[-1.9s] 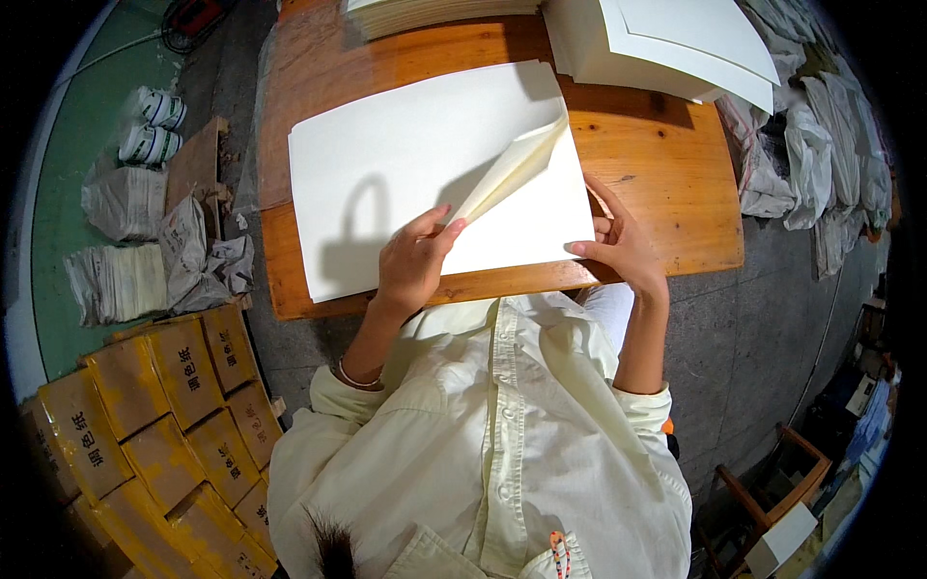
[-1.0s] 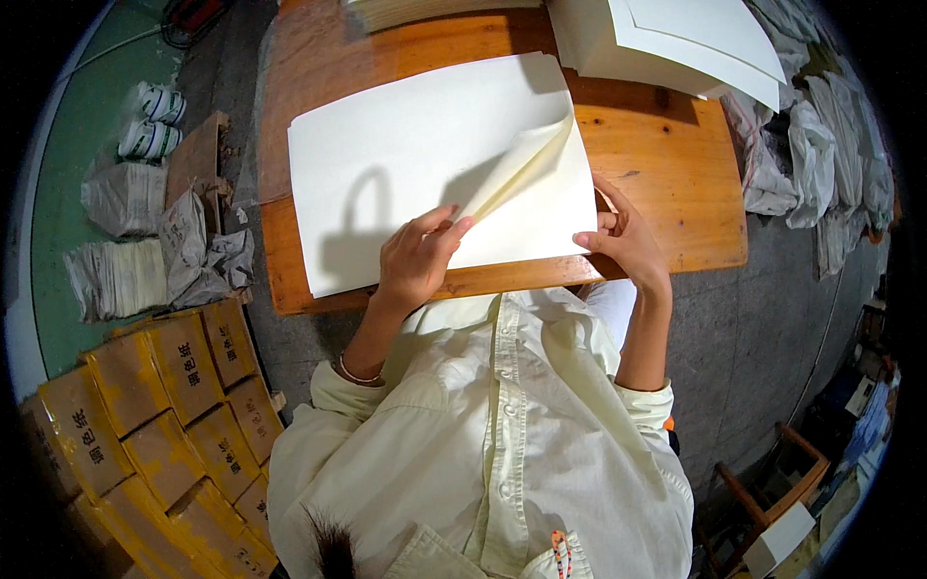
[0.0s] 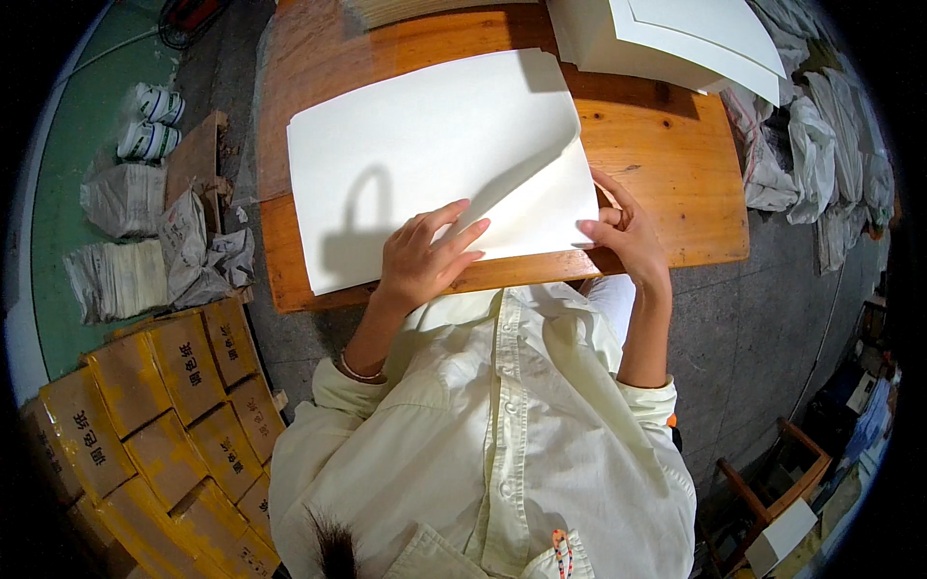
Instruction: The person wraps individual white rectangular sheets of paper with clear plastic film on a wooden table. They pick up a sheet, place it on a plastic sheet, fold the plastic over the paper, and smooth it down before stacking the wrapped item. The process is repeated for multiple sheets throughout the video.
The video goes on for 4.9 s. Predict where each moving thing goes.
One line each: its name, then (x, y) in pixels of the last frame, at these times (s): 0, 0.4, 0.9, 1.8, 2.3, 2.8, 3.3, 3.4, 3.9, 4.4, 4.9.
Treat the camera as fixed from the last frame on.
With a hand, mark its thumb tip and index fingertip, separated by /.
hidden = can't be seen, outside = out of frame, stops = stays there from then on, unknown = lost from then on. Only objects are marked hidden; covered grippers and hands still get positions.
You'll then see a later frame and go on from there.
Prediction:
left hand: (468, 249)/(484, 224) (455, 236)/(479, 222) (470, 246)/(478, 221) (471, 245)/(486, 225) (480, 257)/(489, 226) (465, 237)/(482, 219) (473, 250)/(483, 224) (468, 241)/(481, 220) (466, 240)/(483, 222) (475, 253)/(489, 228) (463, 234)/(479, 224)
right hand: (585, 224)/(590, 177) (593, 227)/(605, 183) (585, 228)/(601, 169) (573, 229)/(590, 169) (576, 234)/(589, 173) (587, 237)/(590, 175) (582, 234)/(588, 175) (583, 236)/(588, 176) (579, 230)/(587, 175) (593, 217)/(599, 175) (607, 214)/(616, 170)

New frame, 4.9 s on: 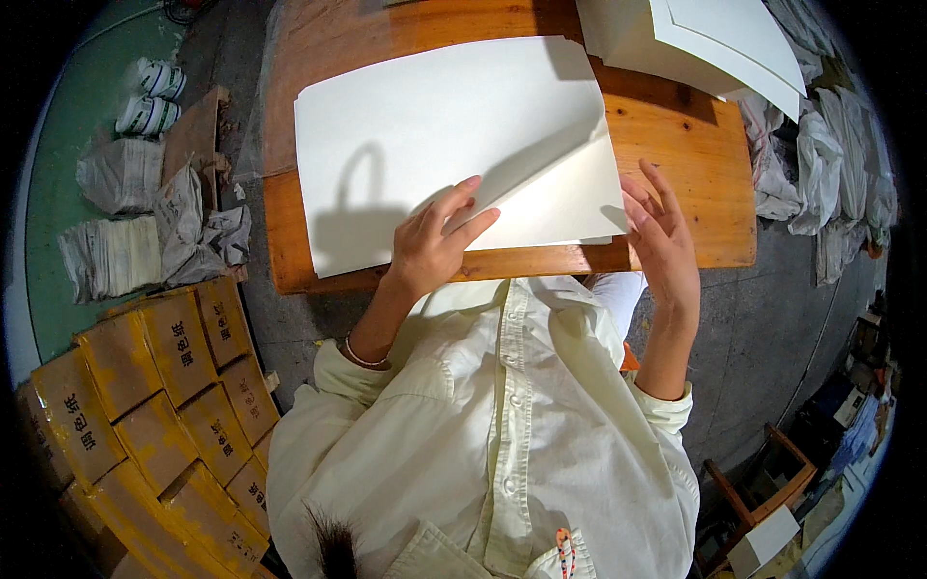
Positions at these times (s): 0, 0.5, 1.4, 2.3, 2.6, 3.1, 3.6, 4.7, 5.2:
bundle of white paper sheets: (453, 149) (453, 149) (455, 148) (456, 149) (456, 148) (452, 145) (456, 134) (487, 146) (490, 141)
left hand: (477, 220)/(495, 211) (492, 243)/(499, 220) (497, 252)/(506, 216) (495, 249)/(510, 225) (486, 234)/(506, 221) (474, 229)/(509, 218) (327, 158)/(254, 145) (322, 194)/(321, 155) (333, 203)/(332, 165)
right hand: (626, 210)/(635, 167) (589, 220)/(612, 164) (596, 226)/(611, 170) (605, 221)/(617, 165) (615, 203)/(616, 158) (626, 127)/(587, 137) (625, 155)/(620, 123) (650, 217)/(654, 165) (644, 226)/(646, 180)

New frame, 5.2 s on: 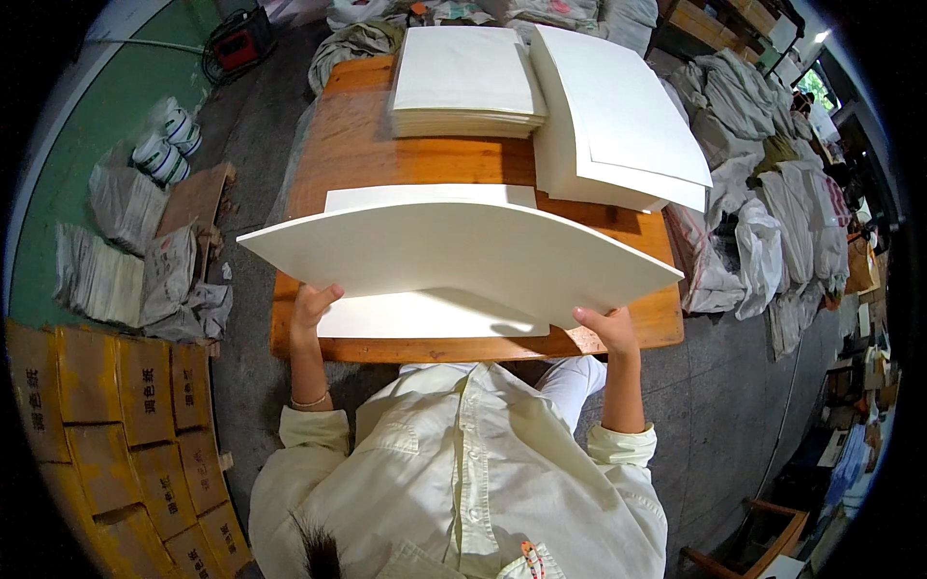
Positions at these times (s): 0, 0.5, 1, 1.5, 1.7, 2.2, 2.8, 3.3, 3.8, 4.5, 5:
bundle of white paper sheets: (461, 255) (460, 245) (512, 303) (510, 309) (516, 313) (530, 317) (539, 322) (535, 317) (548, 324) (550, 327) (558, 326)
clear plastic bag: (345, 145) (345, 145) (345, 145) (334, 162) (337, 153) (347, 131) (332, 179) (336, 185) (348, 184) (350, 167) (343, 109)
left hand: (337, 288)/(338, 259) (345, 264)/(349, 256) (281, 212)/(265, 212) (270, 190)/(269, 202) (272, 162)/(273, 175) (320, 72)/(319, 83) (239, 187)/(243, 202) (298, 237)/(312, 237) (320, 229)/(342, 235) (328, 181)/(342, 196) (297, 26)/(305, 39)
right hand: (573, 313)/(575, 281) (594, 309)/(593, 294) (603, 345)/(601, 333) (602, 346)/(596, 337) (606, 352)/(600, 344) (617, 362)/(610, 355) (621, 369)/(616, 357) (618, 367)/(612, 357) (628, 376)/(626, 366) stops

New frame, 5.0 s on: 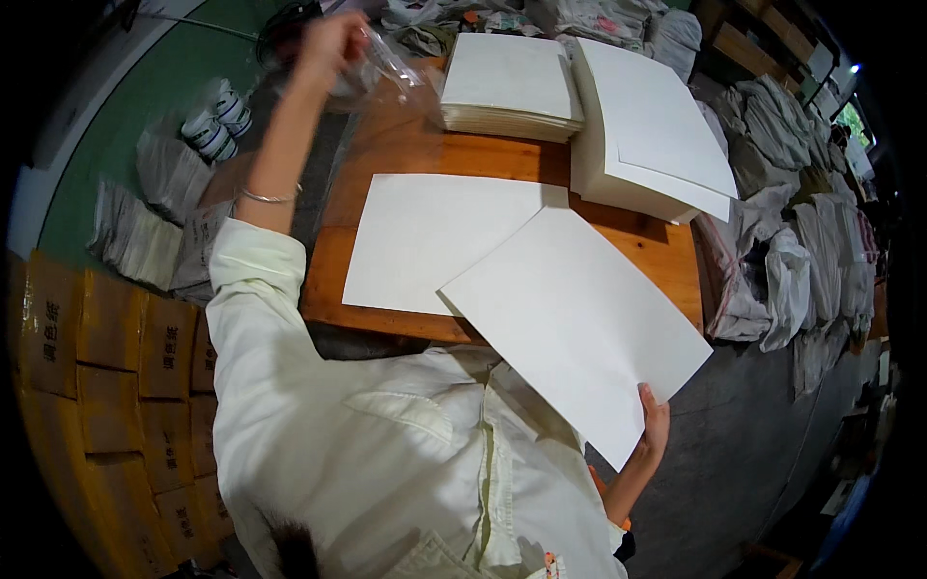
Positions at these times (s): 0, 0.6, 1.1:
bundle of white paper sheets: (579, 324) (629, 348) (597, 416)
clear plastic bag: (394, 98) (400, 173) (484, 230)
left hand: (358, 17)/(364, 30) (395, 258)/(417, 263) (547, 304)/(560, 304)
right hand: (647, 382)/(644, 375) (685, 428)/(662, 424) (669, 494)/(657, 479)

